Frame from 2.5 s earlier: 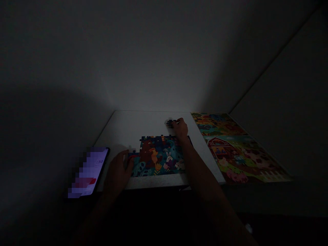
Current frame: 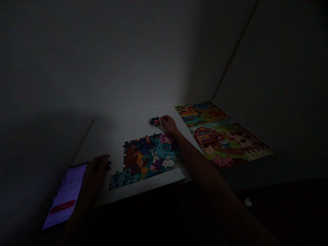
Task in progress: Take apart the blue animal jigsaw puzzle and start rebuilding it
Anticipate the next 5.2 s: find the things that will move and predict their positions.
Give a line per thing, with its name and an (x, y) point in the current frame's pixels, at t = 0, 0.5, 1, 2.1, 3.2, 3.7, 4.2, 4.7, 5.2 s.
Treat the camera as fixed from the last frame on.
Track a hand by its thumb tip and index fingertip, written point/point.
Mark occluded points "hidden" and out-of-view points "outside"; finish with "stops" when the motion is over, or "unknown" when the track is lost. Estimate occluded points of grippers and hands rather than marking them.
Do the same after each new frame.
red and blue puzzle piece: (107, 165) (116, 152) (125, 143) (145, 122) (154, 120) stops
left hand: (107, 159)/(109, 157) (124, 152)/(118, 147) (131, 145)/(129, 141) (148, 126)/(147, 114) (154, 124)/(155, 120) (139, 132)/(139, 125) (120, 183)/(119, 168) (121, 184)/(120, 171) (122, 183)/(123, 173)

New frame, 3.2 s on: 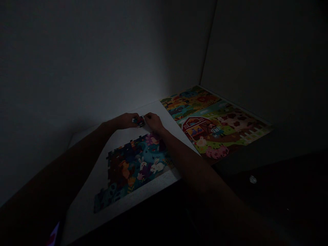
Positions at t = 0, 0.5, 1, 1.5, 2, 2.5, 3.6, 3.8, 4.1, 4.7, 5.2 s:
teal leaf corner puzzle piece: (100, 202) (100, 202) (100, 202) (100, 202) (102, 200) (101, 199) (92, 208) (92, 200) (102, 161) (123, 128) (133, 118)
left hand: (138, 126)/(139, 121) (119, 140)/(119, 132) (107, 201)/(105, 183) (110, 201)/(108, 186) (110, 201)/(111, 188) (107, 203)/(109, 191) (100, 203)/(100, 203) (101, 193)/(103, 192) (113, 160)/(117, 158) (122, 124)/(126, 124) (130, 116)/(132, 113)

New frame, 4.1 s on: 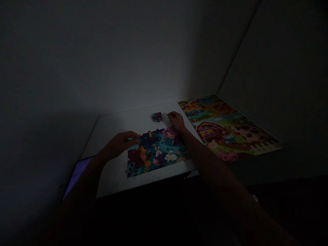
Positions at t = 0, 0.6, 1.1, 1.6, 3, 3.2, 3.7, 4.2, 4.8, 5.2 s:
teal leaf corner puzzle piece: (130, 139) (147, 118) (154, 112) (157, 113) (159, 116) stops
left hand: (139, 140)/(139, 140) (147, 115)/(149, 115) (152, 109)/(154, 107) (155, 109)/(156, 108) (156, 112)/(157, 112) (155, 111)/(156, 112) (138, 133)/(139, 132) (134, 175)/(135, 163) (129, 168)/(135, 160) (122, 170)/(134, 158)
right hand: (169, 116)/(167, 116) (169, 116)/(166, 116) (168, 115)/(166, 115) (168, 115)/(165, 115) (164, 119)/(160, 116) (164, 119)/(161, 116) (167, 119)/(163, 116) (168, 119)/(165, 117) (151, 133)/(149, 133) (134, 182)/(129, 170)

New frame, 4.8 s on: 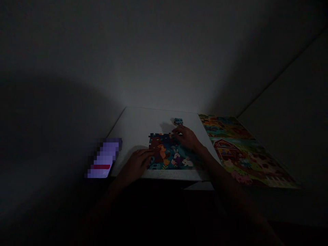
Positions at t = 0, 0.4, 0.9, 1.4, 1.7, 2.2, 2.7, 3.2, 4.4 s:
dark teal edge puzzle piece: (154, 164) (154, 164) (154, 164) (153, 161) (157, 159) (160, 158) (167, 152) (183, 127) (179, 120)
left hand: (149, 159)/(155, 154) (141, 159)/(153, 152) (141, 160)/(154, 153) (141, 159)/(154, 153) (141, 158)/(154, 152) (141, 158)/(154, 151) (143, 157)/(154, 152) (145, 156)/(153, 152) (146, 157)/(153, 153)
right hand: (175, 134)/(172, 134) (154, 173)/(151, 161) (155, 170)/(151, 163) (155, 167)/(154, 162) (156, 163)/(154, 160) (158, 156)/(156, 159) (168, 147)/(171, 151) (185, 127)/(185, 124) (182, 118)/(182, 117)

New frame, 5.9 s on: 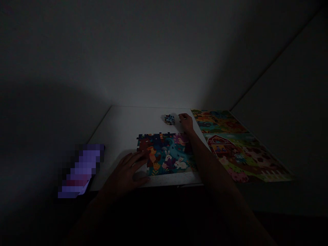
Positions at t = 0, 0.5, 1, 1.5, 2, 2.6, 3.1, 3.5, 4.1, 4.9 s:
puzzle piece with orange plant: (155, 169) (155, 169) (155, 169) (155, 169) (154, 166) (151, 155) (149, 154) (148, 145) (155, 123) (164, 115)
left hand: (147, 177)/(148, 161) (153, 178)/(155, 160) (154, 174)/(156, 161) (154, 174)/(157, 161) (154, 172)/(157, 161) (154, 154)/(153, 155) (156, 155)/(155, 149) (155, 145)/(155, 141) (160, 125)/(159, 120) (172, 120)/(166, 114)

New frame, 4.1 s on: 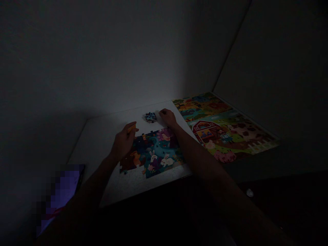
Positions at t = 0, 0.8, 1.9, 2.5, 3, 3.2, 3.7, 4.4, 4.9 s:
puzzle piece with orange plant: (132, 127) (143, 116) (152, 114) (152, 115) stops
left hand: (135, 128)/(135, 123) (150, 119)/(145, 114) (157, 116)/(152, 113) (157, 117)/(152, 110) (146, 147)/(145, 139) (140, 159)/(141, 151) stops
right hand: (160, 112)/(159, 114) (160, 112)/(158, 114) (160, 112)/(158, 113) (159, 112)/(158, 114) (159, 113)/(159, 114) (159, 112)/(158, 113) (146, 134)/(145, 135) (154, 176)/(148, 169) (153, 176)/(148, 171)

